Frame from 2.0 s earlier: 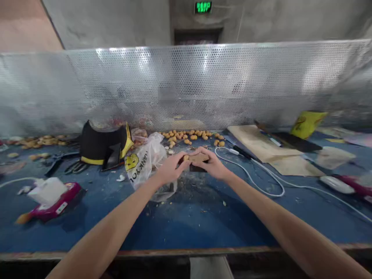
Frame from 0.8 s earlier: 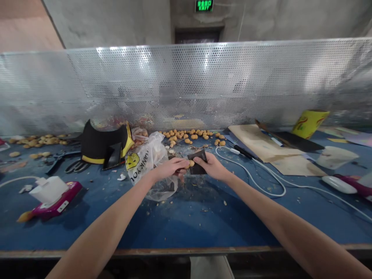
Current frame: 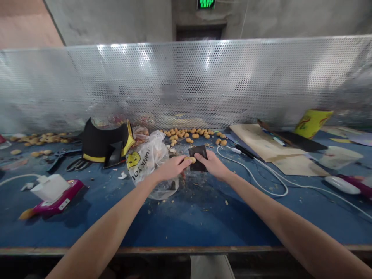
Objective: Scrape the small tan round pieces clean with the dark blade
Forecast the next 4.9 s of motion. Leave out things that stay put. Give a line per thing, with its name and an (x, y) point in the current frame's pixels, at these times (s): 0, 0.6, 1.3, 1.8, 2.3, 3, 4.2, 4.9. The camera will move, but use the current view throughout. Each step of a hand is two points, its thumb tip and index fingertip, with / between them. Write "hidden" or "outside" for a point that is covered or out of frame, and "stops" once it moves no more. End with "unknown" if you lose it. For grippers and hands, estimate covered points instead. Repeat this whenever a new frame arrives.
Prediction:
left hand: (193, 160)/(189, 167) (193, 161)/(187, 169) (192, 160)/(185, 169) (193, 160)/(186, 167) (193, 160)/(190, 163) (191, 158)/(191, 153) (192, 159)/(192, 159) (190, 157)/(191, 157)

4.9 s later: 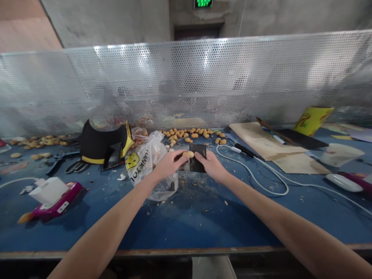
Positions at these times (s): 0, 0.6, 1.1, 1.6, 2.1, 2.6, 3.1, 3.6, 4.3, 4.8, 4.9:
dark flat blade with tan backing: (198, 157) (200, 161) (202, 158) (203, 164) (202, 164) (201, 163) stops
left hand: (189, 157)/(190, 157) (191, 160)/(191, 156) (191, 162)/(191, 152) (190, 158)/(190, 165) (193, 161)/(189, 163) (193, 161)/(191, 156) (193, 162)/(191, 157) (191, 161)/(190, 153) (192, 161)/(190, 160) (194, 161)/(191, 160) (194, 163)/(191, 153)
right hand: (194, 153)/(193, 155) (194, 163)/(188, 155) (195, 158)/(192, 153) (195, 160)/(189, 152) (195, 159)/(189, 151) stops

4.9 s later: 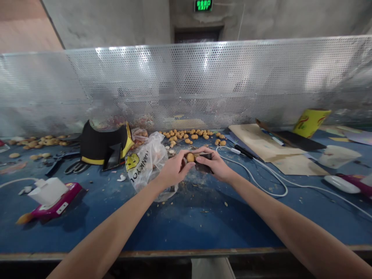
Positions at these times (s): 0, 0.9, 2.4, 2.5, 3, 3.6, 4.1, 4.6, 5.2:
small tan peanut-shaped piece: (191, 158) (200, 145) (193, 158) (193, 159) (191, 163) (189, 156) (191, 160) stops
dark flat blade with tan backing: (203, 162) (212, 150) (203, 164) (203, 164) (203, 166) (203, 154) (198, 157) (204, 158) (202, 161)
left hand: (194, 164)/(191, 154) (158, 140)/(180, 141) (191, 158)/(189, 165) (190, 155)/(190, 164) (191, 154)/(188, 167) (190, 161)/(190, 154) (190, 164)/(191, 159) (193, 167)/(192, 164) (194, 167)/(190, 166)
right hand: (196, 158)/(193, 153) (206, 145)/(204, 141) (195, 157)/(191, 154) (196, 157)/(191, 155) (196, 162)/(194, 159) (198, 149)/(195, 154) (197, 154)/(198, 159) (203, 154)/(203, 154) (206, 163)/(196, 160)

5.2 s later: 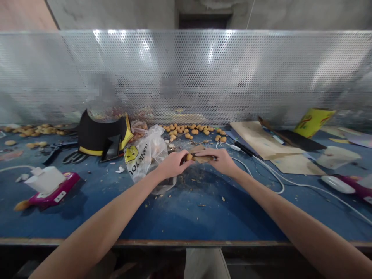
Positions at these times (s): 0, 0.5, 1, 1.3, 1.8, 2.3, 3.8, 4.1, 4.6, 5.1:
small tan peanut-shaped piece: (190, 157) (191, 162) (192, 165) (191, 165) (189, 163) (190, 163) (193, 154) (189, 151) stops
left hand: (194, 162)/(189, 161) (192, 166)/(194, 161) (192, 168)/(193, 162) (191, 169)/(190, 163) (191, 168)/(190, 163) (192, 167)/(190, 163) (194, 158)/(195, 151) (191, 155)/(191, 148) (190, 155)/(187, 150) (190, 152)/(186, 149)
right hand: (206, 158)/(196, 155) (204, 163)/(196, 162) (200, 160)/(197, 159) (202, 163)/(194, 160) (204, 165)/(193, 165) (205, 165)/(194, 166) (202, 150)/(202, 153) (201, 148)/(204, 156) (198, 155)/(192, 150) (198, 154)/(194, 154)

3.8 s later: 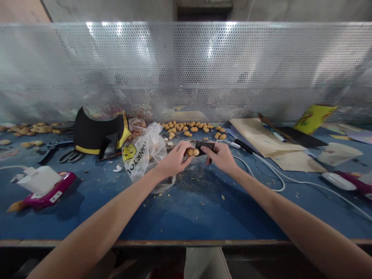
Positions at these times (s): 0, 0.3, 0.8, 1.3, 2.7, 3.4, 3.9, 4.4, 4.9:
dark flat blade with tan backing: (205, 147) (200, 151) (196, 153) (196, 149) (196, 149) (197, 149) (198, 149) stops
left hand: (193, 156)/(195, 149) (190, 153)/(190, 146) (189, 153)/(186, 147) (189, 150)/(185, 147) (192, 154)/(187, 149) (192, 154)/(187, 149) (193, 157)/(189, 152) stops
right hand: (201, 147)/(202, 151) (201, 145)/(204, 154) (197, 153)/(191, 148) (198, 152)/(193, 152) (199, 150)/(200, 159) (200, 149)/(207, 159) (202, 146)/(208, 157) stops

